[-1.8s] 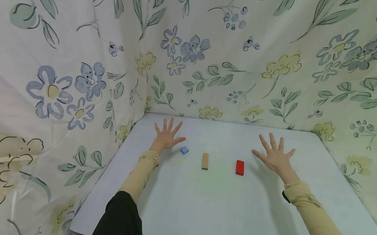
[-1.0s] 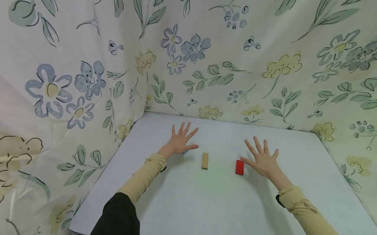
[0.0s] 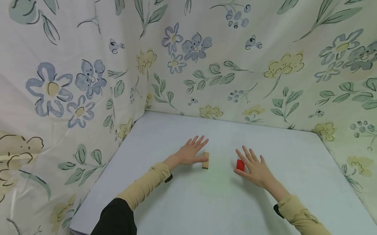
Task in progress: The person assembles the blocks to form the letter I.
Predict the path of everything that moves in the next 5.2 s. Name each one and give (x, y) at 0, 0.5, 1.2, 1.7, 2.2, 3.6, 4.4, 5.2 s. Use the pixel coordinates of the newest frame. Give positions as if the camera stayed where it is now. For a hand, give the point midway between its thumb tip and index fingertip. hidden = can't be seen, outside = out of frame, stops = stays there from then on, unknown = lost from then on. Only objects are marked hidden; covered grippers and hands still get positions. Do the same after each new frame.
red rectangular block: (240, 166) (240, 166) (240, 166) (240, 166) (240, 166) (241, 165) (241, 162) (235, 160)
left hand: (207, 150) (208, 158) (207, 160) stops
right hand: (236, 162) (235, 166) (241, 167) (242, 168) (242, 168) (243, 167) (244, 164) (237, 162)

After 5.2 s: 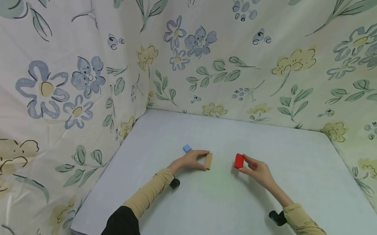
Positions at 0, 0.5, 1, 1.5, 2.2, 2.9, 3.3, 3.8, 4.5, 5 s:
red rectangular block: (239, 161) (236, 161) (233, 162) (231, 165) (226, 170) (224, 172) stops
right hand: (242, 163) (238, 163) (235, 164) (232, 167) (228, 171) (226, 173) stops

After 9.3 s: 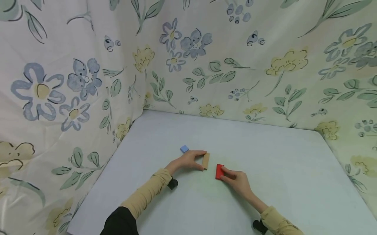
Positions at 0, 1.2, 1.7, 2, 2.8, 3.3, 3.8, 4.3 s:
long natural wood block: (206, 161) (209, 150) (213, 143) (216, 140) (221, 142) (223, 146) (223, 149) (223, 153)
left hand: (205, 161) (208, 151) (212, 143) (215, 141) (220, 142) (222, 146) (222, 150) (222, 153)

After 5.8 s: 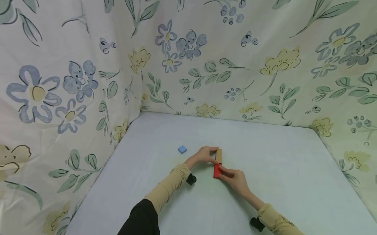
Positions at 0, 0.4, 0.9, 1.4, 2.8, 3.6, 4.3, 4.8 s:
right hand: (219, 172) (219, 172) (219, 172) (219, 172) (218, 164) stops

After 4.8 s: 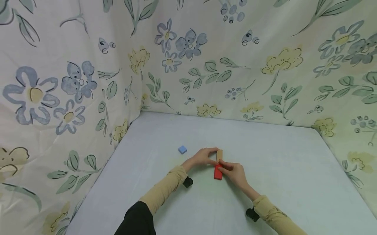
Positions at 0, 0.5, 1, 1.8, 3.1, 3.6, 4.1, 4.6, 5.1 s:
small blue square block: (183, 150) (183, 150) (183, 150) (183, 149) (184, 151) (194, 151) (204, 148) (213, 143) (216, 142)
left hand: (218, 157) (214, 153) (189, 143) (182, 150) (182, 152) (193, 151) (204, 149) (212, 143) (215, 141)

